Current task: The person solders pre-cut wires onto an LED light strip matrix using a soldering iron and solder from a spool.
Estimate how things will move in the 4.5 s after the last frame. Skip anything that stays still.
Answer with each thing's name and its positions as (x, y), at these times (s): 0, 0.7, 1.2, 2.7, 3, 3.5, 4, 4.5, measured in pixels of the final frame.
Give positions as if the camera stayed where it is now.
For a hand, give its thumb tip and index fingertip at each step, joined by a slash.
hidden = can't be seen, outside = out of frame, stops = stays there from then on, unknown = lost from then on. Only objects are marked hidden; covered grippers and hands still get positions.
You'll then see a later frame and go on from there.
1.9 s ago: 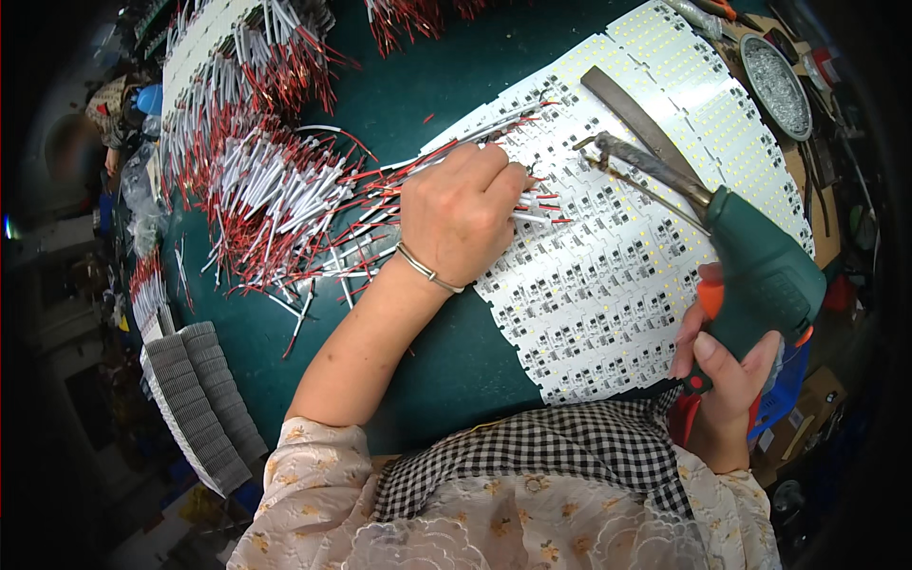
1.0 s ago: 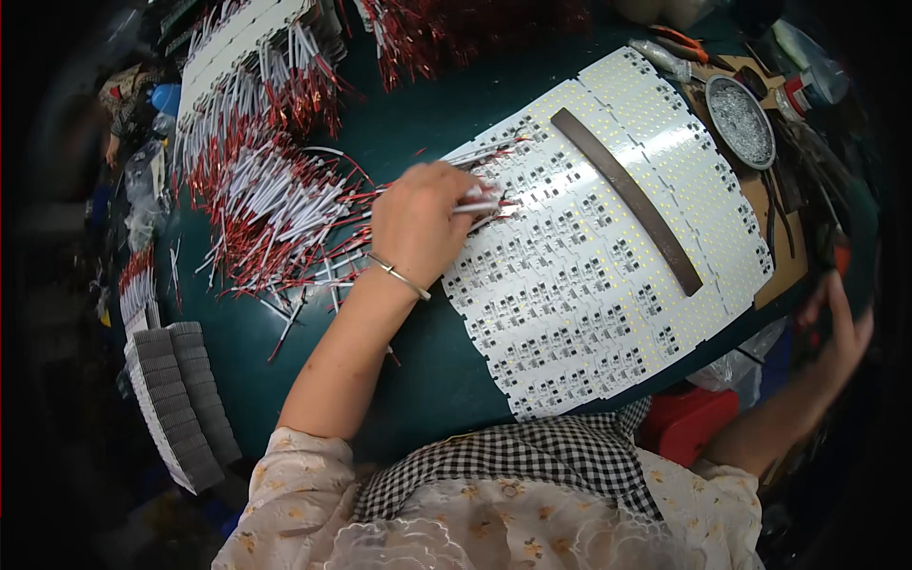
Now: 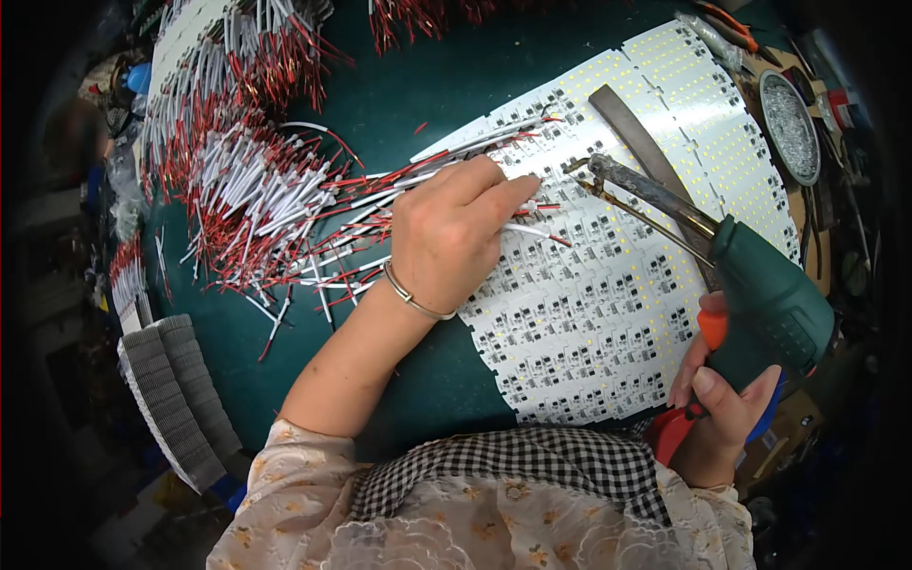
green soldering gun: (764, 288) (745, 283) (728, 278) (765, 293) (744, 303) (738, 317) (732, 308) (846, 296)
handful of red and white wires: (477, 225) (487, 237) (486, 236) (478, 226) (482, 234) (487, 236) stops
left hand: (487, 206)/(531, 182) (495, 213)/(535, 188) (498, 212)/(535, 188) (498, 203)/(536, 186) (503, 209)/(545, 194) (504, 214)/(547, 192) (501, 215)/(547, 194) (510, 222)/(535, 202)
right hand: (707, 363)/(721, 290) (685, 361)/(703, 291) (668, 354)/(689, 299) (696, 372)/(710, 301) (679, 370)/(698, 322) (664, 381)/(693, 319) (671, 372)/(697, 313) (781, 369)/(812, 300)

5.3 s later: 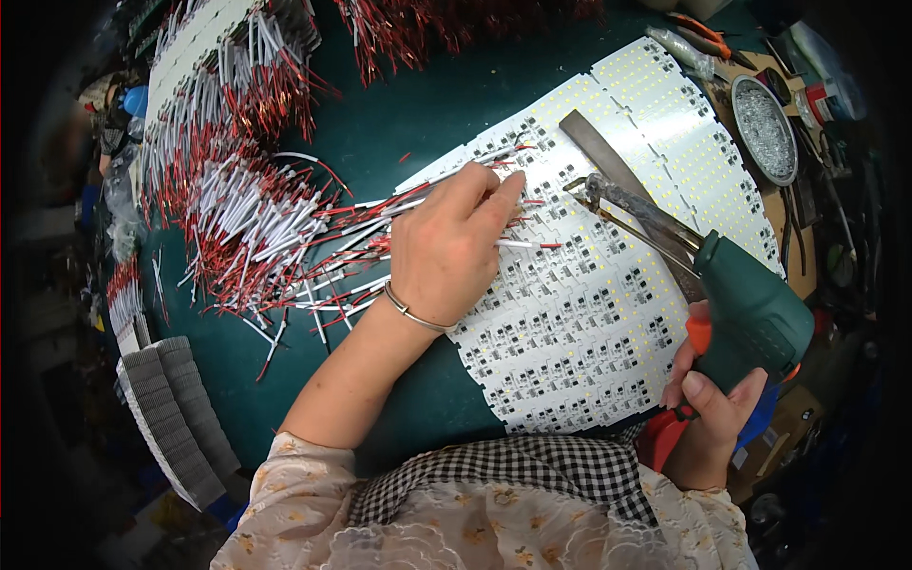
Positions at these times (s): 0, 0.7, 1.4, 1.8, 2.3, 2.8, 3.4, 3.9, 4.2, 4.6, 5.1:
green soldering gun: (747, 292) (724, 279) (723, 280) (714, 284) (750, 285) (732, 304) (704, 323) (765, 299) (777, 287) (765, 279) (754, 277)
handful of red and white wires: (470, 242) (472, 255) (478, 263) (480, 264) (481, 263) (469, 251) (475, 259) (477, 256) (488, 211) (502, 205) (505, 213)
left hand: (494, 214)/(521, 181) (494, 225)/(524, 204) (500, 232)/(526, 208) (502, 234)/(526, 209) (494, 231)/(526, 205) (500, 226)/(530, 212) (495, 233)/(534, 212) (498, 239)/(534, 213) (502, 211)/(529, 151) (518, 203)/(561, 161) (509, 209)/(548, 190)
right hand: (684, 374)/(705, 299) (670, 361)/(684, 297) (668, 362)/(682, 300) (661, 368)/(676, 305) (684, 368)/(706, 293) (676, 372)/(691, 328) (647, 390)/(668, 335) (704, 369)/(716, 302) (721, 359)/(729, 289) (714, 352)/(721, 283) (701, 351)/(713, 283)

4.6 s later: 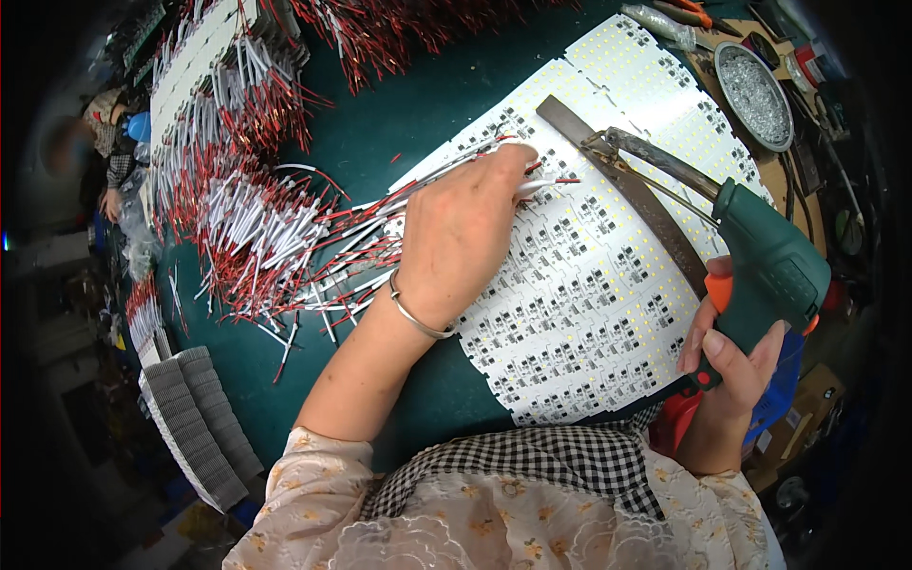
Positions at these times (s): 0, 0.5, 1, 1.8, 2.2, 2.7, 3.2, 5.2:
green soldering gun: (767, 249) (755, 248) (739, 249) (730, 248) (766, 249) (745, 276) (726, 285) hidden
handful of red and white wires: (489, 195) (493, 203) (492, 205) (495, 205) (492, 207) (492, 213) (494, 215) (354, 346)
left hand: (506, 191)/(542, 146) (498, 198)/(532, 175) (501, 198)/(535, 178) (500, 199)/(539, 177) (502, 200)/(539, 177) (511, 200)/(544, 182) (512, 202)/(548, 183) (356, 344)/(368, 328)
right hand: (716, 330)/(723, 258) (702, 329)/(714, 259) (684, 336)/(700, 263) (679, 330)/(690, 271) (706, 337)/(720, 262) (684, 347)/(700, 294) (668, 353)/(683, 301) (836, 342)/(859, 268)

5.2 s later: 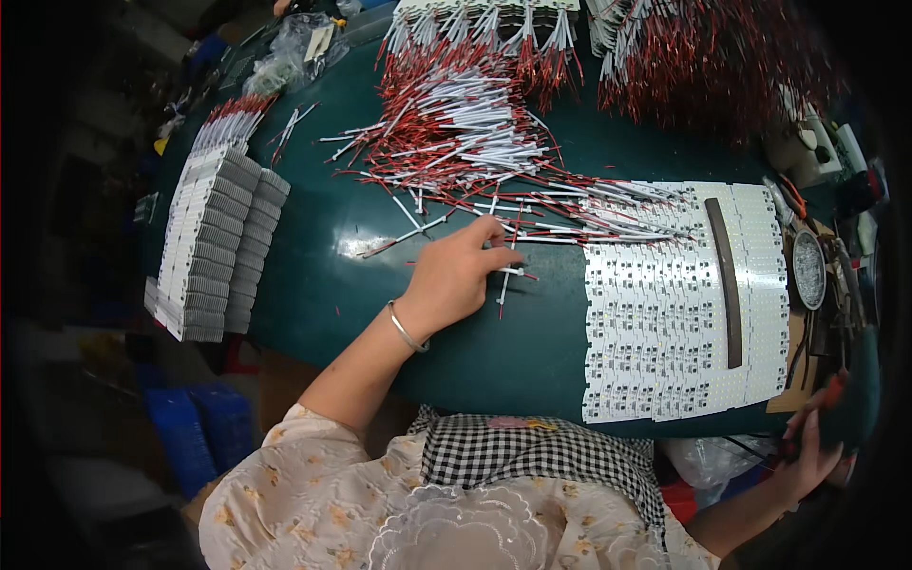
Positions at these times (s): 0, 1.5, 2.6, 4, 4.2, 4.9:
green soldering gun: (851, 392) (810, 359) (841, 404) (774, 341) (758, 334) (741, 337)
handful of red and white wires: (484, 268) (423, 215) (347, 158) (606, 306) (626, 330) (624, 376)
left hand: (484, 268)/(512, 260) (413, 202)/(417, 180) (372, 160)/(369, 152) (637, 324)/(634, 314) (651, 363)/(652, 340) (639, 372)/(673, 359)
right hand: (814, 418)/(837, 379) (765, 392)/(789, 353) (796, 425)/(819, 395) (707, 386)/(734, 335) (689, 372)/(720, 336) (676, 372)/(690, 356)

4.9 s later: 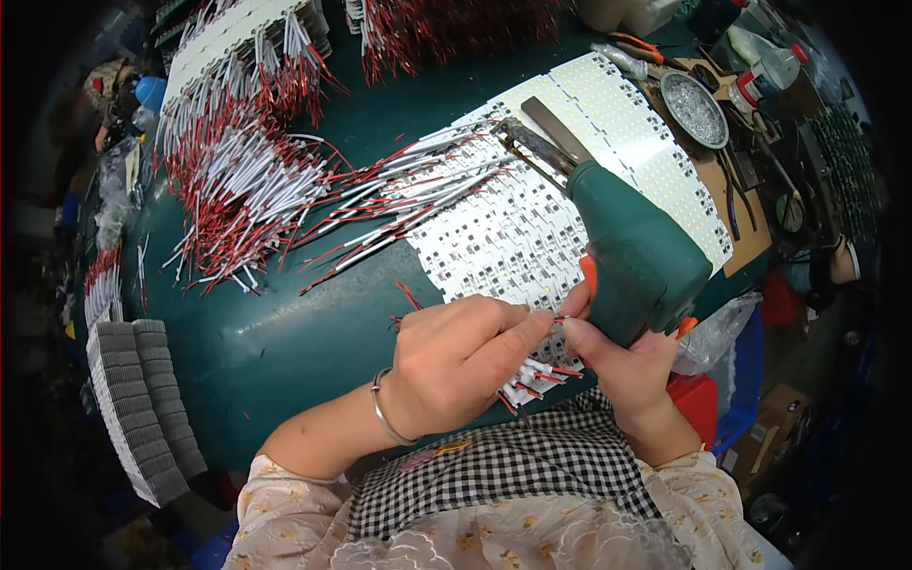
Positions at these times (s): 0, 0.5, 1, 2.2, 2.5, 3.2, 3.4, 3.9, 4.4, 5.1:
green soldering gun: (634, 239) (631, 243) (643, 253) (716, 235) (635, 289) (604, 286) (599, 287) (630, 277) (604, 295) (632, 325)
handful of red and white wires: (499, 363) (502, 364) (515, 358) (439, 355) (402, 313) (401, 306) stops
left hand: (520, 347)/(549, 316) (520, 352)/(549, 317) (515, 351)/(547, 317) (450, 344)/(472, 307) (412, 304)/(426, 277) (401, 296)/(424, 272) stops
right hand: (569, 322)/(577, 295) (560, 322)/(573, 298) (562, 322)/(579, 291) (640, 306)/(658, 236) (597, 363)/(597, 301) (565, 356)/(579, 316) (563, 357)/(573, 323) (584, 352)/(596, 301) (559, 362)/(572, 335) (585, 397)/(592, 333)

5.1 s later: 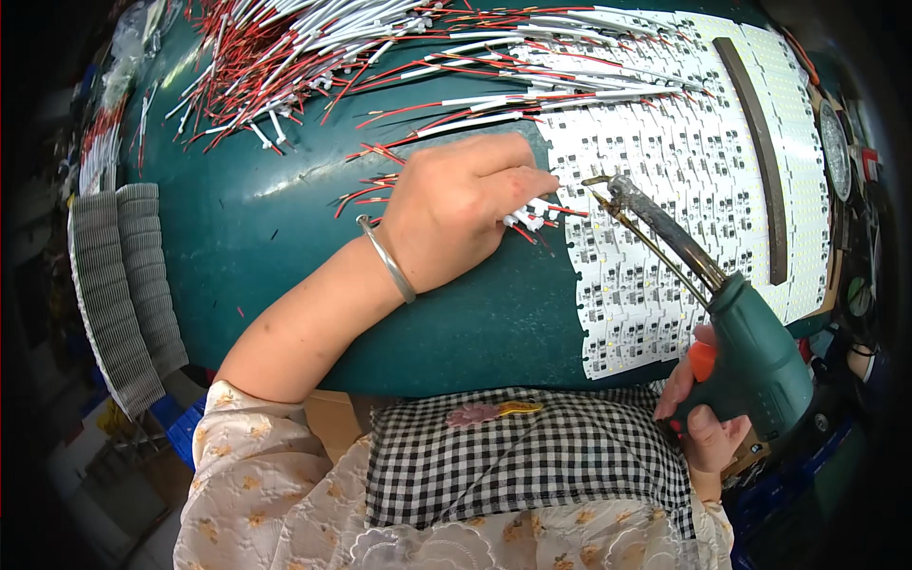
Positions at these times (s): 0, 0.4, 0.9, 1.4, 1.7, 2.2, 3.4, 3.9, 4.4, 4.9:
green soldering gun: (755, 346) (734, 331) (722, 342) (801, 295) (798, 280) (793, 281) (854, 303) (878, 302) (876, 257) (874, 333)
handful of red and white wires: (499, 208) (505, 212) (505, 225) (505, 225) (499, 221) (494, 210) (484, 214) (486, 214) (483, 220) (509, 226)
left hand: (495, 195)/(549, 181) (500, 196)/(552, 182) (512, 219)/(556, 188) (509, 218)/(554, 190) (520, 201)/(549, 175) (526, 194)/(539, 173) (472, 209)/(542, 158) (468, 212)/(541, 162) (488, 215)/(545, 168) (501, 217)/(566, 184)
right hand: (696, 412)/(699, 325) (668, 388)/(677, 339) (651, 391)/(666, 352) (785, 361)/(750, 295) (798, 332)/(768, 286) (794, 327)/(769, 289) (843, 357)/(851, 318) (867, 315)/(862, 274) (858, 264)/(857, 265) (839, 370)/(857, 302)

